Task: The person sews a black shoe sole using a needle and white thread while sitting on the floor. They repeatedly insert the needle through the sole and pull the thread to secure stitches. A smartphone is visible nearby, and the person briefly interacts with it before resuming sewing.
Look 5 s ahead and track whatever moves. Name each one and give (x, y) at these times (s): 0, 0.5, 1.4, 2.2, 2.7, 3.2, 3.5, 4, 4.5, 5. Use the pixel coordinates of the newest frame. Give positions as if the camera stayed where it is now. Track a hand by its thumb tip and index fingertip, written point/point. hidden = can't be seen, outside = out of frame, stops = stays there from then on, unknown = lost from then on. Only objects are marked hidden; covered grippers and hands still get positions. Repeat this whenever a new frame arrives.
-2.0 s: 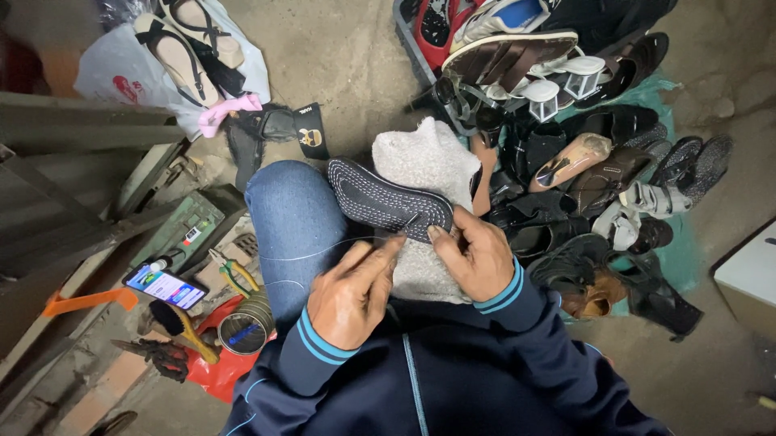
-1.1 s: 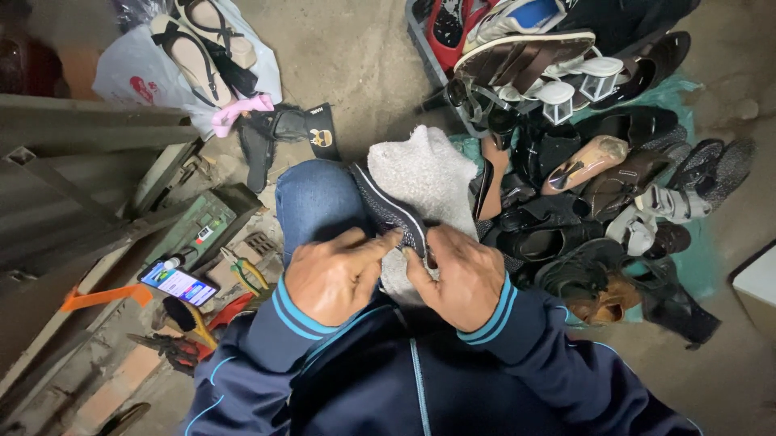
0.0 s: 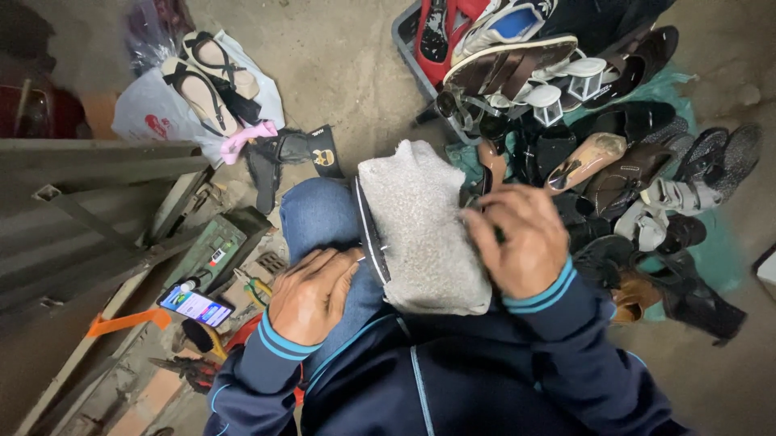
black shoe sole with white stitching: (370, 230) (368, 229) (367, 235) (367, 235) (385, 222) (383, 219) (388, 220) (388, 217) (395, 221) (396, 219)
sewing awl needle: (365, 257) (361, 256) (294, 280) (311, 291) (367, 276) (375, 254) (361, 295) (219, 310) (301, 288) (385, 265)
white thread: (436, 230) (396, 259) (344, 262) (343, 266) (374, 262) (384, 240) (388, 258) (338, 252) (319, 260) (317, 258)
left hand: (356, 262)/(363, 261) (354, 258)/(362, 262) (332, 285)/(296, 285) (336, 278)/(332, 280) (384, 275)/(383, 276) (392, 245)/(383, 232) (386, 298)/(388, 303) (242, 287)/(233, 300) (405, 258)/(416, 247) (410, 247)/(419, 239)
right hand: (463, 211)/(482, 228) (427, 275)/(415, 279) (417, 261)/(403, 233) (400, 288)/(397, 248) (407, 253)/(422, 257) (419, 247)/(436, 260) (430, 250)/(453, 266) (434, 247)/(457, 260) (481, 214)/(483, 214) (521, 236)/(509, 219)

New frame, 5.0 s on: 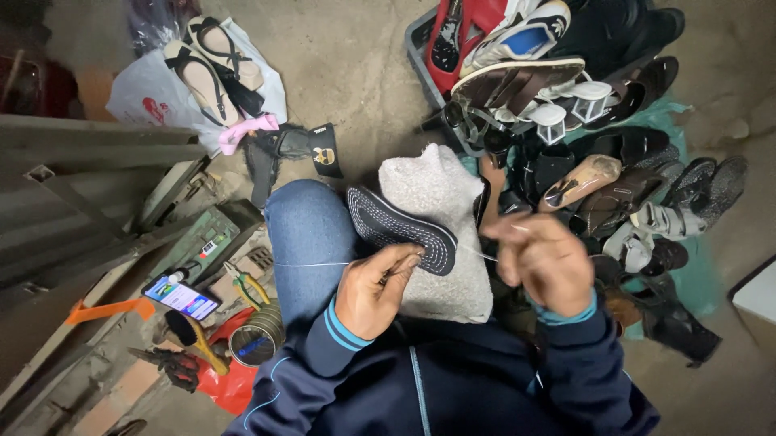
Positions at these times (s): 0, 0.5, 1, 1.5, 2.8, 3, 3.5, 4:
black shoe sole with white stitching: (401, 229) (400, 223) (410, 235) (407, 231) (404, 228) (404, 228) (399, 231) (364, 240)
sewing awl needle: (388, 275) (396, 261) (405, 246) (432, 242) (420, 242) (417, 242) (402, 235) (349, 237)
left hand: (414, 259)/(424, 251) (416, 238)/(426, 234) (393, 278)/(399, 244) (412, 275)/(427, 246) (400, 276)/(413, 246) (396, 272)/(413, 244) (376, 253)/(395, 242) (323, 254)/(347, 242)
right hand: (523, 255)/(513, 237) (441, 265)/(461, 274) (458, 253)/(474, 265) (453, 247)/(469, 259) (442, 244)/(466, 256) (440, 245)/(463, 256) (402, 245)/(428, 260) (458, 207)/(465, 198)

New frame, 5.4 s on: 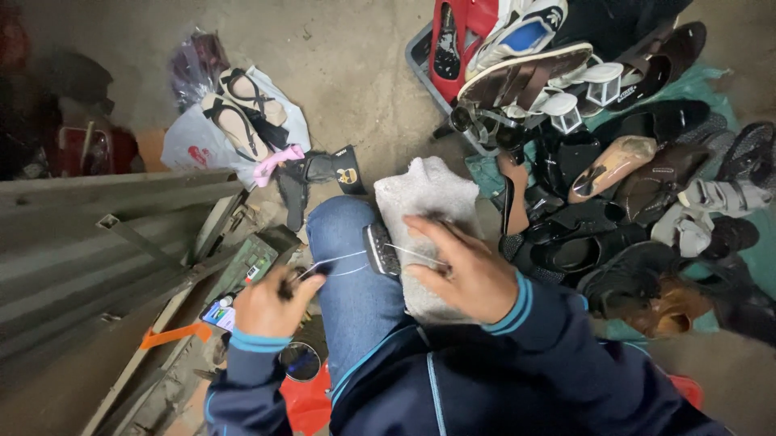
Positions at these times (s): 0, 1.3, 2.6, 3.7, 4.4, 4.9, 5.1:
black shoe sole with white stitching: (381, 249) (400, 236) (407, 235) (406, 231) (414, 229) stops
sewing awl needle: (293, 281) hidden hidden hidden (422, 235) stops
white thread: (346, 257) (305, 286) (314, 275) (323, 272) stops
left hand: (323, 282)/(293, 285) (392, 253)/(382, 276) (397, 253)/(379, 224) (423, 246)/(434, 230) (415, 267)/(424, 242) (410, 268)/(426, 248) (408, 269)/(428, 249)
right hand: (413, 269)/(404, 220) (418, 244)/(430, 245) (447, 231)/(447, 228) (446, 256)/(453, 225) (452, 234)/(468, 240) stops

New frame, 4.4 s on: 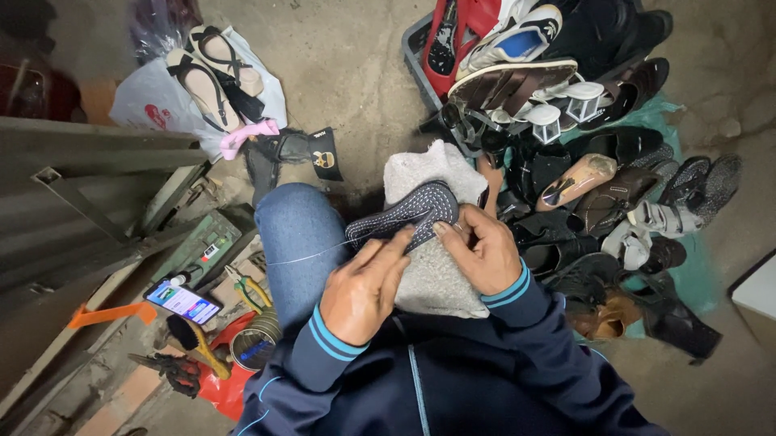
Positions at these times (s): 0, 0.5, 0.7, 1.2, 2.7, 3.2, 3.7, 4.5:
black shoe sole with white stitching: (404, 219) (404, 217) (404, 218) (398, 220) (372, 231) (365, 237) (367, 239) (378, 227)
sewing awl needle: (417, 225) (421, 227) (420, 225) hidden (356, 224) (328, 242) (308, 261) hidden
white thread: (309, 254) (309, 254) (309, 254) hidden (382, 219) (374, 232) (341, 241) (361, 247)
left hand: (407, 257)/(418, 232) (400, 258)/(418, 239) (398, 258)/(419, 240) (378, 240)/(397, 231) (353, 228)/(349, 235) (346, 241)/(318, 256) (327, 255)/(318, 272) (367, 253)/(362, 273)
right hand: (439, 228)/(453, 235) (440, 227)/(454, 236) (439, 229)/(455, 237) (405, 233)/(431, 244) (388, 228)/(379, 209) (391, 235)/(377, 204) (436, 259)/(438, 278) (376, 247)/(386, 194)

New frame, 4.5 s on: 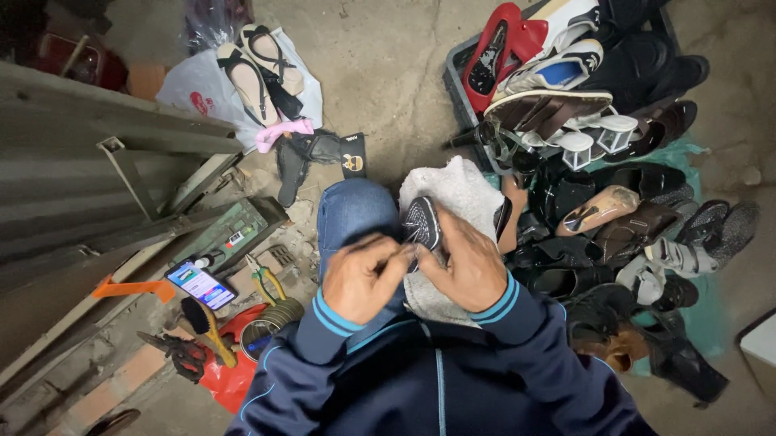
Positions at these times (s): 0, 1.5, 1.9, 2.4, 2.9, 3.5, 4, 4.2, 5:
black shoe sole with white stitching: (421, 226) (453, 238) (441, 243) (454, 231) (454, 238) (454, 236) (430, 263) (441, 280) (523, 246)
sewing awl needle: hidden (417, 259) (196, 298) hidden hidden hidden hidden (371, 256) (414, 227)
white thread: (406, 243) (446, 236) (341, 258) (347, 256) (351, 256) (348, 258) (473, 233) (467, 232) (356, 265)
left hand: (407, 251)/(399, 270) (440, 257)/(437, 254) (225, 280)/(209, 310) (449, 253)/(455, 252) (447, 251)/(455, 245) (448, 242)/(455, 240) (412, 249)/(409, 268) (408, 248)/(413, 289) (400, 252)/(408, 233)
right hand: (414, 246)/(429, 197) (459, 249)/(459, 210) (457, 248)/(467, 231) (463, 255)/(467, 233) (574, 219)/(561, 254) (464, 249)/(484, 256) (524, 266)/(506, 223) (521, 273)/(507, 246) (537, 258)/(528, 266)

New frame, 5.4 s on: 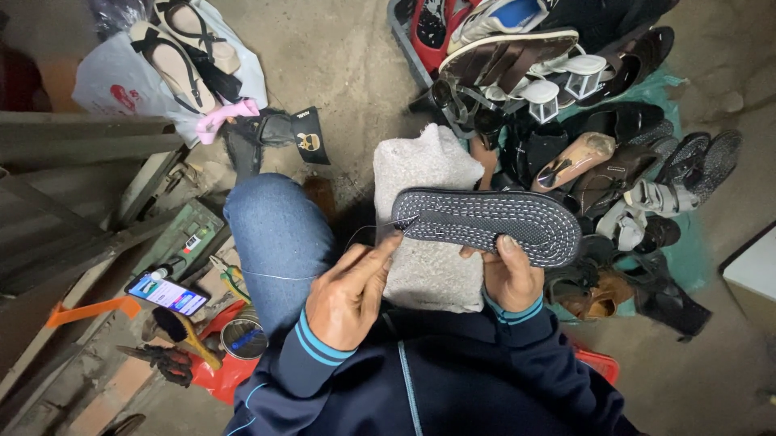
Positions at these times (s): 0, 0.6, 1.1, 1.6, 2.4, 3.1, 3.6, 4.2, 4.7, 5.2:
black shoe sole with white stitching: (485, 225) (485, 231) (450, 271) (401, 296) (395, 302) (379, 272) (388, 285) (389, 275) (404, 250) (399, 246)
sewing awl needle: (404, 226) (407, 225) (392, 227) hidden hidden hidden (322, 243) (314, 230) (341, 223) (336, 268)
white thread: (291, 277) (291, 277) hidden hidden (425, 261) (368, 245) (339, 237) (338, 220) (355, 239) (352, 236)
left hand: (388, 261)/(403, 237) (389, 258)/(405, 237) (360, 246)/(386, 235) (370, 247)/(374, 239) (370, 240)/(379, 249) (346, 230)/(348, 231) (350, 252)/(301, 252) (349, 237)/(291, 228) (339, 230)/(337, 221) (349, 272)/(337, 278)
right hand: (507, 238)/(487, 243) (497, 246)/(489, 227) (437, 289)/(448, 258) (419, 304)/(421, 269) (456, 262)/(442, 269) (396, 244)/(370, 207) (390, 243)/(348, 211) (395, 316)/(405, 266) (416, 291)/(427, 257) (412, 282)/(419, 253)

